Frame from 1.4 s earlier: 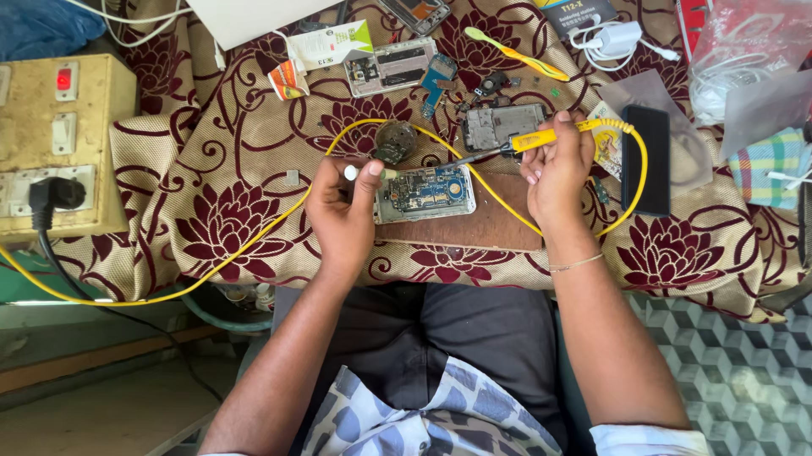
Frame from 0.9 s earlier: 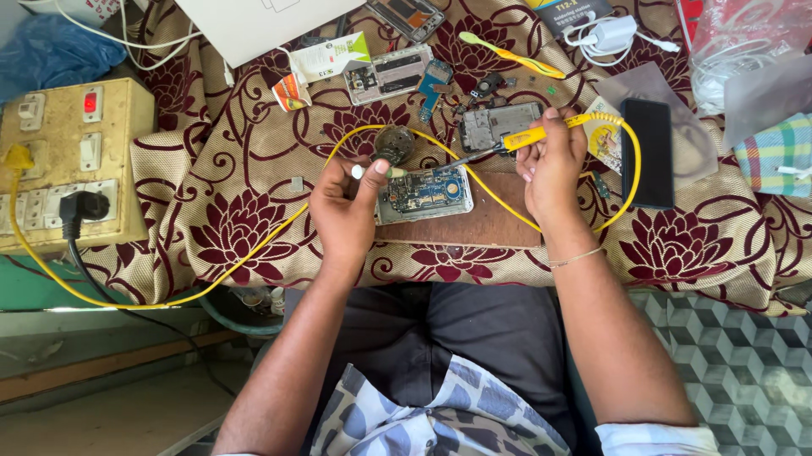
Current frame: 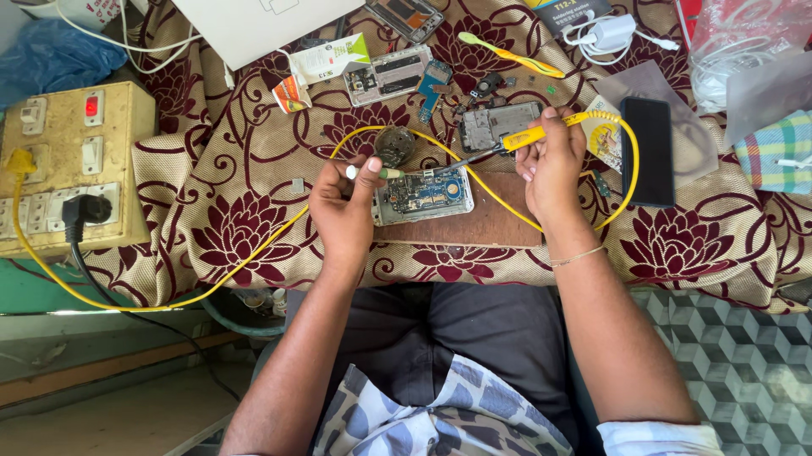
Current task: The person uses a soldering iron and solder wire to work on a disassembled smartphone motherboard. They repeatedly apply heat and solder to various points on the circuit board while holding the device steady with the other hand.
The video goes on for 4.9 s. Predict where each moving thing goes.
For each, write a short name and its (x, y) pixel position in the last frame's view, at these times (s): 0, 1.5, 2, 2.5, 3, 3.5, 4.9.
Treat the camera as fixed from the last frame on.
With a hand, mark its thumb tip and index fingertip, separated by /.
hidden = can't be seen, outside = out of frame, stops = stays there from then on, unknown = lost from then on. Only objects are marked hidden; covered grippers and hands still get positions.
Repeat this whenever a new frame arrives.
yellow soldering iron: (523, 138) (534, 141) (532, 141) (529, 138) (535, 139) (532, 138) (484, 177)
right hand: (551, 102)/(541, 117) (564, 105)/(557, 119) (563, 105)/(553, 121) (558, 103)/(547, 118) (567, 106)/(560, 121) (560, 103)/(548, 120) (472, 157)/(489, 170)

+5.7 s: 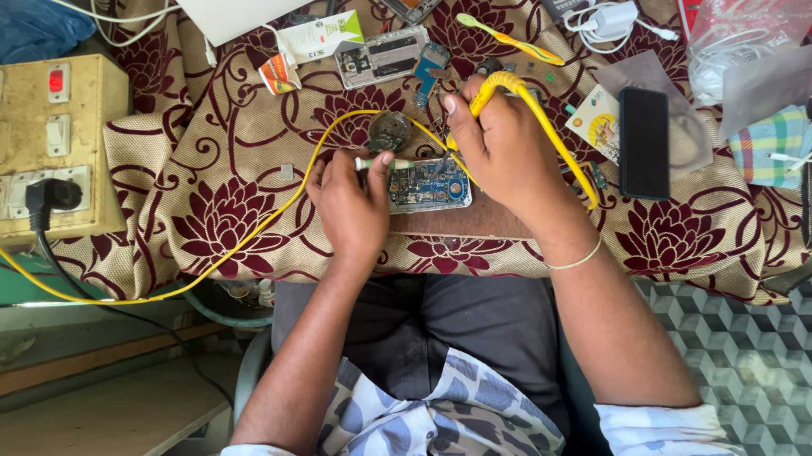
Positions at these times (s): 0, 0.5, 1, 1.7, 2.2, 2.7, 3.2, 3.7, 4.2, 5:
yellow soldering iron: (469, 114) (474, 121) (471, 120) (466, 102) (585, 96) (573, 116) (562, 135) (552, 133) (548, 128) (539, 136)
green and white screwdriver: (391, 163) (383, 182) hidden hidden (402, 166) (381, 171) (383, 175) (379, 173) (370, 171) (357, 183)
left hand: (388, 156)/(366, 162) (375, 168)/(361, 174) (430, 159)/(409, 157) (452, 164)/(430, 156) (421, 160)/(393, 158) (394, 162)/(371, 162) (372, 159)/(359, 168) (365, 157)/(355, 168) (353, 159)/(350, 170) (342, 164)/(335, 178)
right hand: (435, 93)/(453, 85) (452, 89)/(465, 105) (444, 96)/(461, 102) (434, 84)/(455, 105) (632, 60)/(588, 75) outside (590, 85)/(563, 115) (588, 92)/(555, 116) (592, 88)/(551, 110) (574, 99)/(542, 123)

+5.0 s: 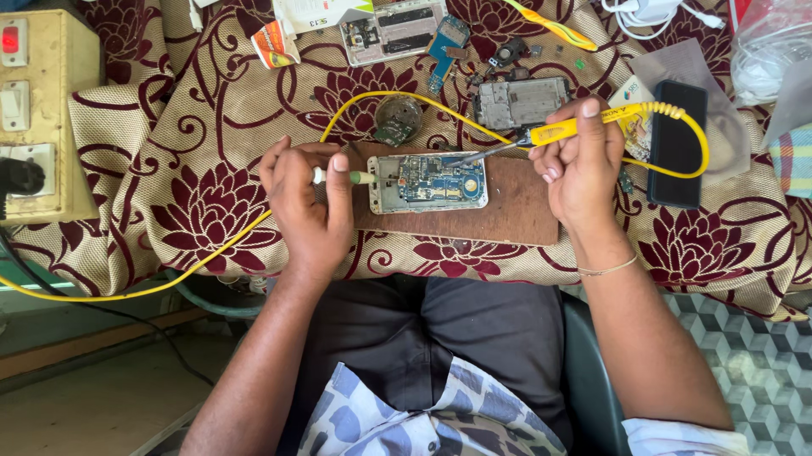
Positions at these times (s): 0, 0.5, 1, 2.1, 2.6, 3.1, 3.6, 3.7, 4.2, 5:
yellow soldering iron: (553, 132) (539, 134) (553, 139) (519, 158) (519, 158) (516, 159) (516, 116) (503, 102) (486, 87) (499, 91)
green and white screwdriver: (355, 177) (352, 172) (429, 132) (366, 244) (375, 252) (377, 249) (370, 230) (369, 217) (350, 176) (302, 168)
left hand: (340, 156)/(331, 171) (336, 152)/(331, 149) (420, 117)/(398, 117) (386, 246)/(359, 243) (398, 266)/(365, 254) (402, 270)/(365, 257) (399, 246)/(359, 235) (395, 232)/(358, 221) (362, 179)/(336, 182) (270, 160)/(275, 178)
right hand: (597, 93)/(557, 118) (574, 97)/(546, 118) (588, 101)/(553, 122) (552, 128)/(525, 147) (552, 130)/(527, 148) (547, 130)/(525, 148) (531, 76)/(519, 104) (514, 58)/(505, 86) (485, 41)/(480, 70) (509, 48)/(494, 81)

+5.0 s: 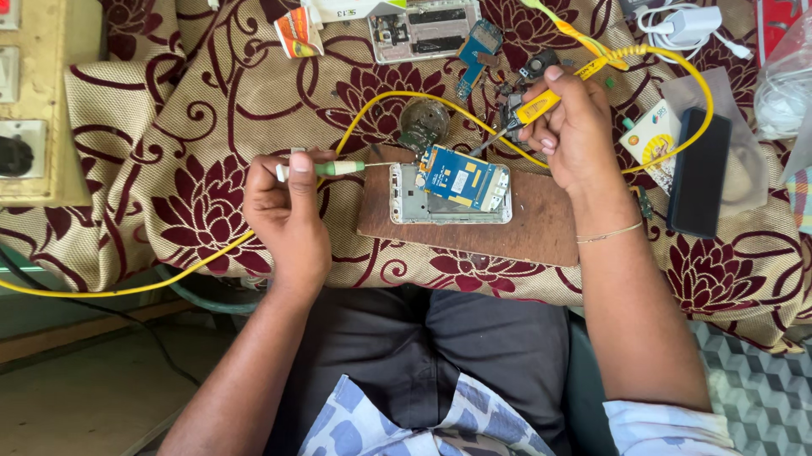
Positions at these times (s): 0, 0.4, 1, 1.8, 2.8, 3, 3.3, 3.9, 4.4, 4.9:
yellow soldering iron: (538, 106) (537, 106) (539, 105) (539, 104) (537, 106) (537, 106) (540, 107) (541, 127) (558, 139) (538, 197)
green and white screwdriver: (330, 168) (329, 168) (331, 168) (346, 173) (364, 170) (365, 172) (371, 183) (394, 198) stops
blue phone motherboard: (462, 179) (462, 179) (464, 179) (463, 178) (463, 177) (463, 177) (465, 180) (465, 189) (451, 196) (460, 194)
left hand: (298, 158)/(300, 177) (297, 155)/(298, 177) (301, 155)/(301, 177) (322, 159)/(314, 179) (350, 167)/(333, 176) (351, 167)/(334, 177) (361, 180)/(347, 182) (394, 208)/(382, 192) (393, 203)/(377, 189) (393, 200)/(376, 191)
right hand: (555, 63)/(532, 95) (558, 69)/(535, 99) (560, 70)/(537, 99) (561, 68)/(536, 97) (559, 71)/(534, 100) (559, 70)/(536, 100) (563, 72)/(539, 100) (566, 88)/(553, 110) (585, 106)/(565, 136) (533, 184)/(530, 191)

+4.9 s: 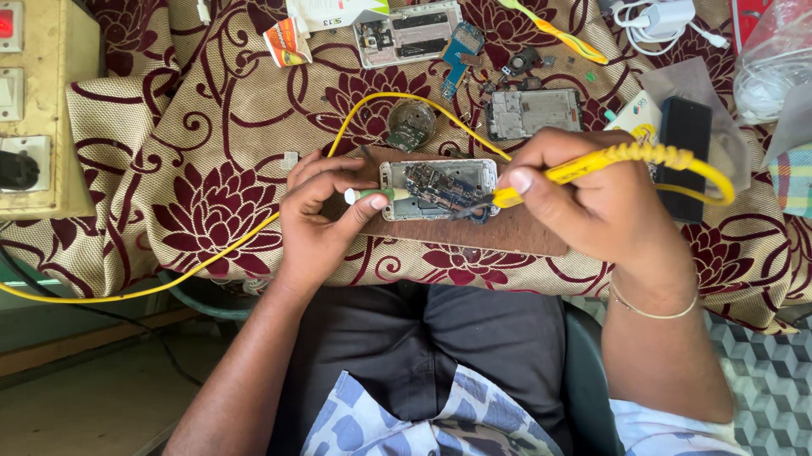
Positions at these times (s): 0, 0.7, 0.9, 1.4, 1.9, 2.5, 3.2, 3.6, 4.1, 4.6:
yellow soldering iron: (523, 190) (570, 165) (571, 156) (579, 131) (584, 121) (583, 112) (626, 171) (593, 185) (603, 155) (596, 123)
green and white screwdriver: (384, 195) (366, 194) (363, 187) (360, 187) (357, 187) (354, 195) (351, 192) (354, 194) (353, 198) (347, 210)
left hand: (384, 201)/(367, 193) (356, 183)/(333, 196) (352, 176)/(331, 193) (348, 174)/(328, 192) (348, 173)/(328, 194) (342, 175)/(330, 195) (336, 175)/(322, 203) (341, 177)/(323, 205) (340, 180)/(317, 210) (337, 185)/(309, 213)
right hand: (517, 178)/(515, 185) (569, 144)/(568, 156) (578, 128)/(569, 141) (593, 93)/(578, 117) (600, 81)/(591, 102) (604, 76)/(595, 91) (667, 131)/(637, 164) (628, 148)/(604, 174) (638, 116)/(615, 143) (631, 79)/(612, 114)

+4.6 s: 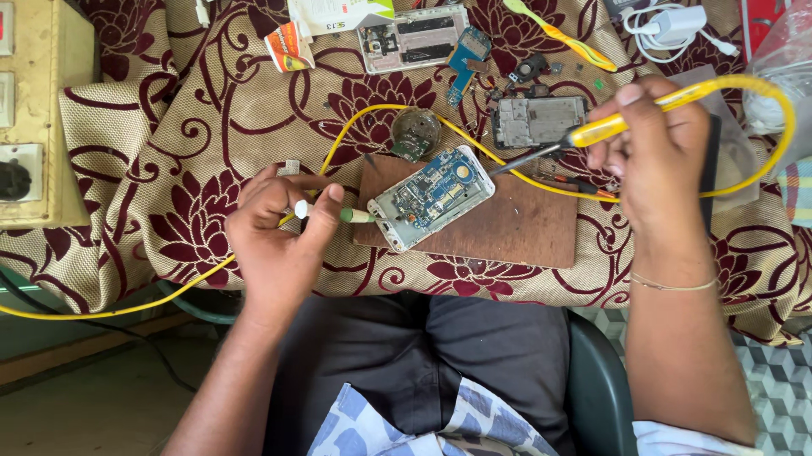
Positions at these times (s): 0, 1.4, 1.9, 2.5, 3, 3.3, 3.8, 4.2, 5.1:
yellow soldering iron: (596, 130) (577, 167) (571, 175) (574, 182) (577, 181) (575, 184) (569, 173) (569, 182) (586, 184)
green and white screwdriver: (346, 215) (369, 210) (369, 207) (408, 201) (406, 171) (409, 167) (412, 171) (406, 170) (405, 174)
blue phone motherboard: (435, 189) (455, 200) (464, 190) stops
white phone frame: (430, 199) (449, 202) (455, 193) stops
left hand: (337, 190)/(308, 218) (361, 203)/(330, 218) (364, 205)/(336, 218) (419, 200)/(384, 203) (422, 173)/(387, 168) (430, 171)/(392, 163) (434, 176)/(393, 169) (420, 171)/(388, 167) (409, 176)/(378, 167)
right hand: (632, 87)/(612, 122) (610, 137)/(586, 167) (603, 143)/(581, 170) (603, 149)/(582, 174) (608, 151)/(588, 176) (603, 156)/(586, 181) (606, 137)/(587, 173) (604, 155)/(589, 180) (619, 155)/(604, 182)

